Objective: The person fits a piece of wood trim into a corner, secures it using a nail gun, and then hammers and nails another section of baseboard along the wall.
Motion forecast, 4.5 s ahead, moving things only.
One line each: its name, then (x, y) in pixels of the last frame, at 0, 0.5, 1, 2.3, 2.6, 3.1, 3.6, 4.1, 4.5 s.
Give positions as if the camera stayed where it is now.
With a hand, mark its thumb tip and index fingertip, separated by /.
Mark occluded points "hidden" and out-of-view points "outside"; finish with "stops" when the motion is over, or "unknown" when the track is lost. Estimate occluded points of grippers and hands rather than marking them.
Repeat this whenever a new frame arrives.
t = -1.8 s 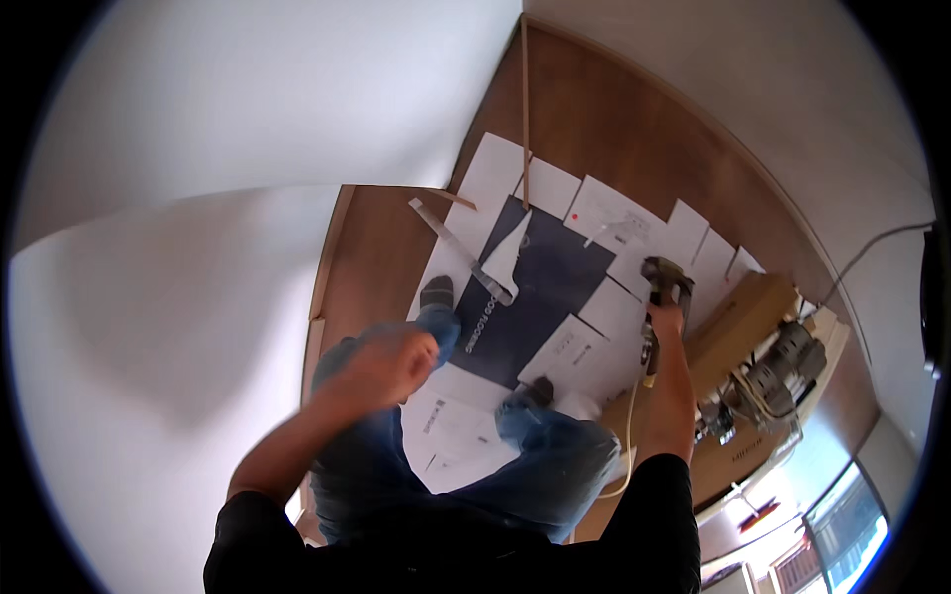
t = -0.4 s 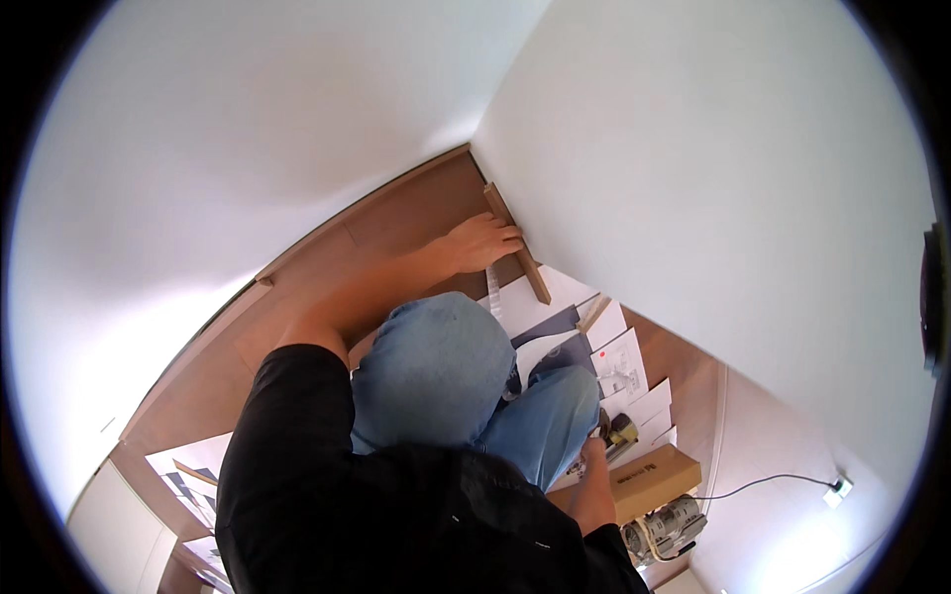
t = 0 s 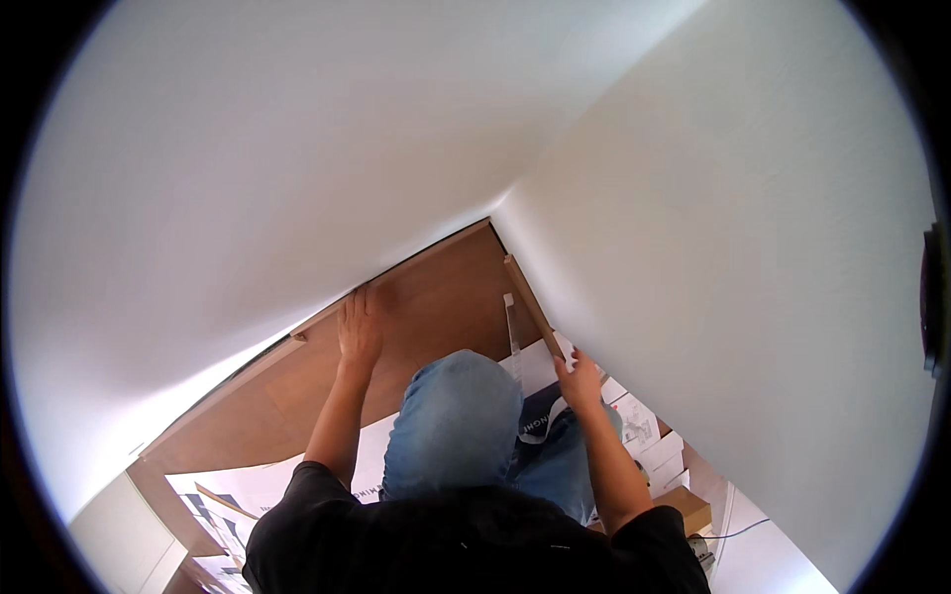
short wood trim piece: (533, 309) (530, 309) (487, 378) (498, 375) (486, 372) (467, 358) (463, 344) (516, 295) (526, 270)
long wood trim piece: (614, 372) (614, 372) (614, 372) (614, 372) (669, 337) (646, 280) (622, 267) stops
medium wood trim piece: (389, 273) (400, 295) (381, 349) (371, 350) stops
clear plastic film strip: (513, 330) (513, 363) (482, 396) hidden hidden hidden hidden hidden hidden
left hand: (377, 308)/(376, 287) (364, 288)/(367, 272) (349, 366)/(346, 350) (499, 388)/(521, 366) (492, 385)/(508, 365) (474, 365)/(482, 339) (476, 352)/(485, 327) (516, 325)/(522, 303) (529, 279)/(505, 254)
right hand: (565, 362)/(577, 355) (548, 361)/(552, 358) (525, 410)/(528, 402) (655, 582)/(659, 581) (611, 379)/(629, 371) (557, 322)/(587, 305) (538, 341)/(556, 322) (546, 348)/(551, 339) (545, 351)/(553, 339)

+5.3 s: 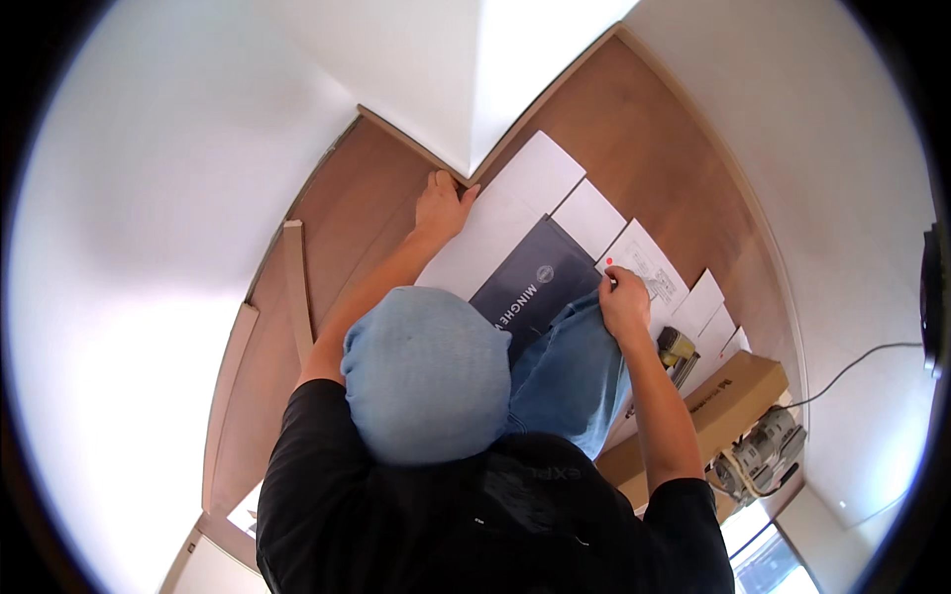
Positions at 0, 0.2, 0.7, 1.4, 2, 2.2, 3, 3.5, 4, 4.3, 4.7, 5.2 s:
short wood trim piece: (413, 144) (413, 147) (411, 144) (406, 164) (271, 202) (314, 352) (405, 501) (401, 498) (403, 513) (374, 452) (369, 438) (394, 487)
long wood trim piece: (538, 101) (538, 101) (538, 101) (496, 184) (624, 335) (599, 395) (556, 478) (544, 506) (510, 508) (451, 535) outside outside
left hand: (476, 190)/(451, 185) (475, 189)/(450, 186) (456, 191)/(443, 181) (435, 194)/(443, 183) (295, 234)/(285, 144) (447, 428)/(411, 213) (507, 530)/(555, 455) (501, 522)/(549, 474) (464, 542)/(486, 466) (419, 481)/(447, 402) (401, 458)/(428, 381) (427, 502)/(462, 450)
right hand: (607, 277)/(610, 272) (607, 276)/(608, 271) (606, 274)/(609, 268) (504, 189)/(494, 178) (655, 406)/(678, 343) (629, 431)/(596, 337) (573, 482)/(518, 410) (540, 493)/(499, 412) (508, 484)/(474, 416) (453, 495)/(447, 449) (423, 498)/(441, 523) (450, 529)/(460, 549)

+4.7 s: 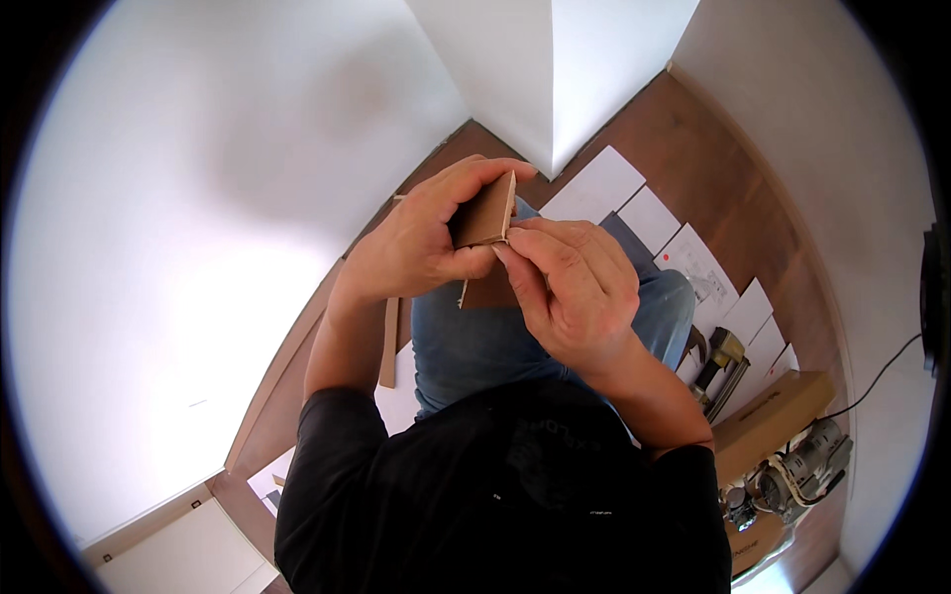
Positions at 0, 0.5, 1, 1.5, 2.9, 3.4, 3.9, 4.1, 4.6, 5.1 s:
yellow pneumatic nail gun: (721, 367) (721, 367) (721, 367) (721, 367) (721, 367) (721, 367) (721, 367) (721, 367) (729, 370) (751, 367)
short wood trim piece: (475, 215) (486, 234) (399, 211) (430, 254) (492, 252) (501, 248) (516, 249) (531, 249) (547, 241) (516, 182)
long wood trim piece: (490, 290) (490, 290) (519, 296) (573, 259) (592, 284) (593, 285) (603, 287) (611, 285) (665, 295) (675, 291)
left hand: (489, 249)/(523, 169) (502, 274)/(539, 189) (444, 282)/(432, 158) (495, 349)/(502, 211) (549, 346)/(596, 242) (561, 344)/(599, 243) (572, 350)/(610, 246) (593, 340)/(629, 249) (597, 324)/(633, 245) (663, 327)/(690, 252)
right hand: (504, 249)/(517, 232) (519, 263)/(527, 251) (570, 243)/(582, 186) (571, 293)/(575, 217) (582, 312)/(592, 240) (584, 312)/(597, 238) (588, 312)/(610, 240) (597, 311)/(620, 239) (707, 347)/(732, 346) (737, 365)/(753, 364)

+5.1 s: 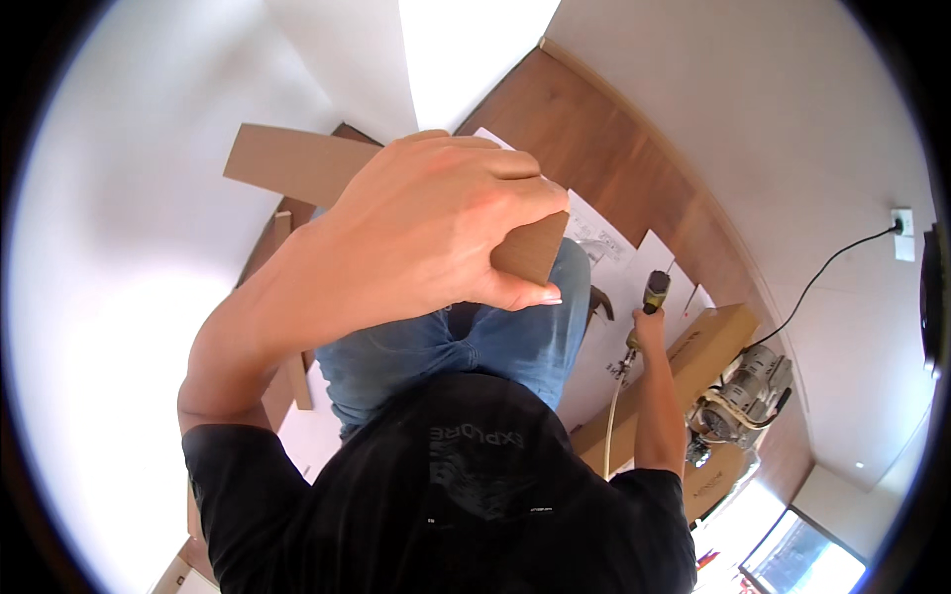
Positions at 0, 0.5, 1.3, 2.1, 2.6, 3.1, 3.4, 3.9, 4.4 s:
yellow pneumatic nail gun: (651, 309) (846, 290) (800, 236) (777, 200) (764, 185) (822, 239) (790, 240) (770, 250) (779, 250)
short wood trim piece: (357, 178) (395, 173) (396, 163) (389, 147) (400, 127) (421, 124) (431, 119) (430, 114) (431, 111)
long wood trim piece: (535, 249) (582, 267) (587, 267) (584, 253) (598, 235) (608, 233) (610, 239) (607, 236) (615, 243)
left hand: (534, 288)/(545, 209) (551, 295)/(560, 226) (565, 279)/(551, 233) (558, 266)/(550, 215) (570, 263)/(559, 205) (582, 266)/(597, 198) (578, 268)/(585, 222) (575, 269)/(578, 235) (580, 266)/(586, 241)
right hand: (635, 310)/(652, 306) (834, 408)/(842, 282) (821, 358)/(829, 282) (822, 332)/(833, 283) (803, 329)/(809, 206) (851, 384)/(851, 248) (816, 386)/(827, 264) (795, 391)/(808, 277) (802, 385)/(822, 279)

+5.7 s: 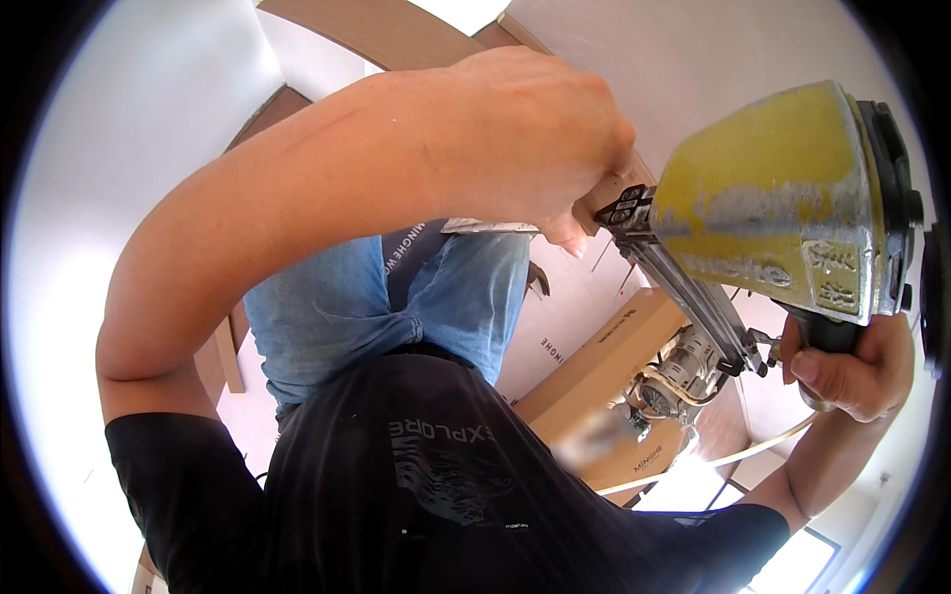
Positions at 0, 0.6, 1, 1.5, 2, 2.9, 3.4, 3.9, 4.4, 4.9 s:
yellow pneumatic nail gun: (765, 235) (784, 236) (648, 269) (569, 289) stops
short wood trim piece: (416, 40) (426, 41) (355, 87) (265, 101) (288, 86) (256, 149) (238, 174) (285, 108) (310, 116) (315, 121)
long wood trim piece: (599, 202) (598, 200) (518, 201) (424, 184) (436, 170) (454, 248) (490, 187) (457, 97) (428, 63) (429, 70)
left hand: (564, 230)/(578, 185) (560, 232)/(579, 186) (497, 273)/(539, 154) (390, 136)/(407, 129) (389, 104)/(395, 109) (345, 333)/(371, 286) (343, 339)/(386, 300) (356, 181)/(365, 168) (354, 160)/(357, 155) (370, 156)/(349, 164)
right hand: (790, 366)/(802, 276) (808, 372)/(820, 263) (651, 293)/(647, 254) (548, 300)/(573, 284) (545, 301)/(572, 289) (405, 275)/(400, 236) (467, 217)/(459, 191) (495, 141)/(506, 125) (489, 220)/(497, 214) (491, 221)/(493, 214)

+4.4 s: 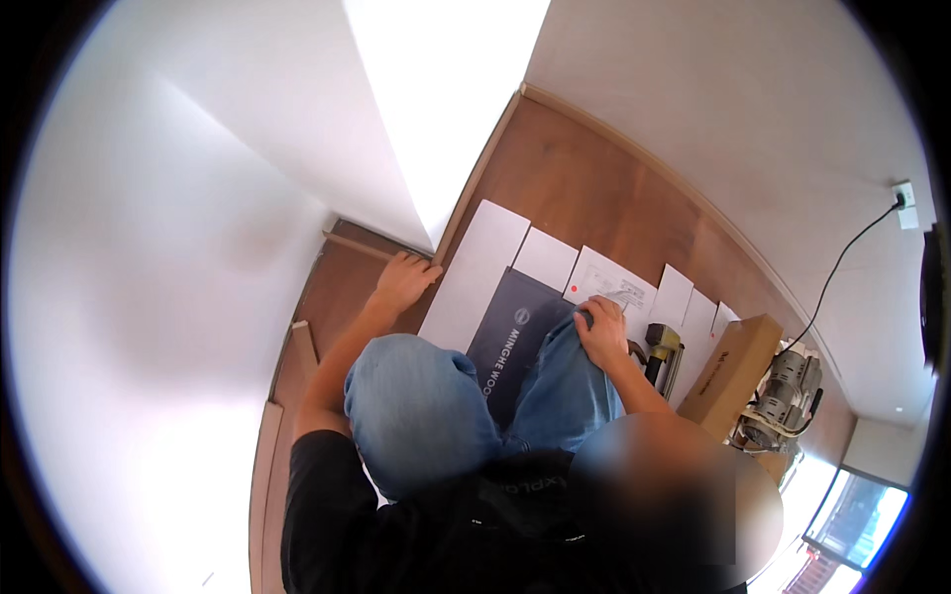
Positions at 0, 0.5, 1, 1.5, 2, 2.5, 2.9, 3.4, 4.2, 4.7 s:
short wood trim piece: (379, 252) (384, 251) (388, 241) (389, 239) (385, 241) (401, 245) (401, 245) (401, 245) hidden hidden
claw hammer: (636, 353) (636, 353) hidden hidden hidden (625, 367) (618, 367) stops
left hand: (435, 285)/(437, 280) (449, 273)/(431, 283) (445, 254)/(426, 267) (454, 264)/(428, 273) (436, 259)/(425, 274) (361, 287)/(347, 290) (426, 282)/(413, 279) (425, 280)/(405, 288) (430, 306)/(429, 299) (468, 295)/(467, 281)
right hand: (581, 317)/(586, 308) (582, 317)/(582, 309) (588, 318)/(586, 310) (590, 316)/(588, 307) (587, 316)/(586, 308) (624, 378)/(635, 370) (606, 382)/(624, 369) (618, 364)/(627, 355) (707, 209)/(716, 222) (691, 189)/(707, 207)

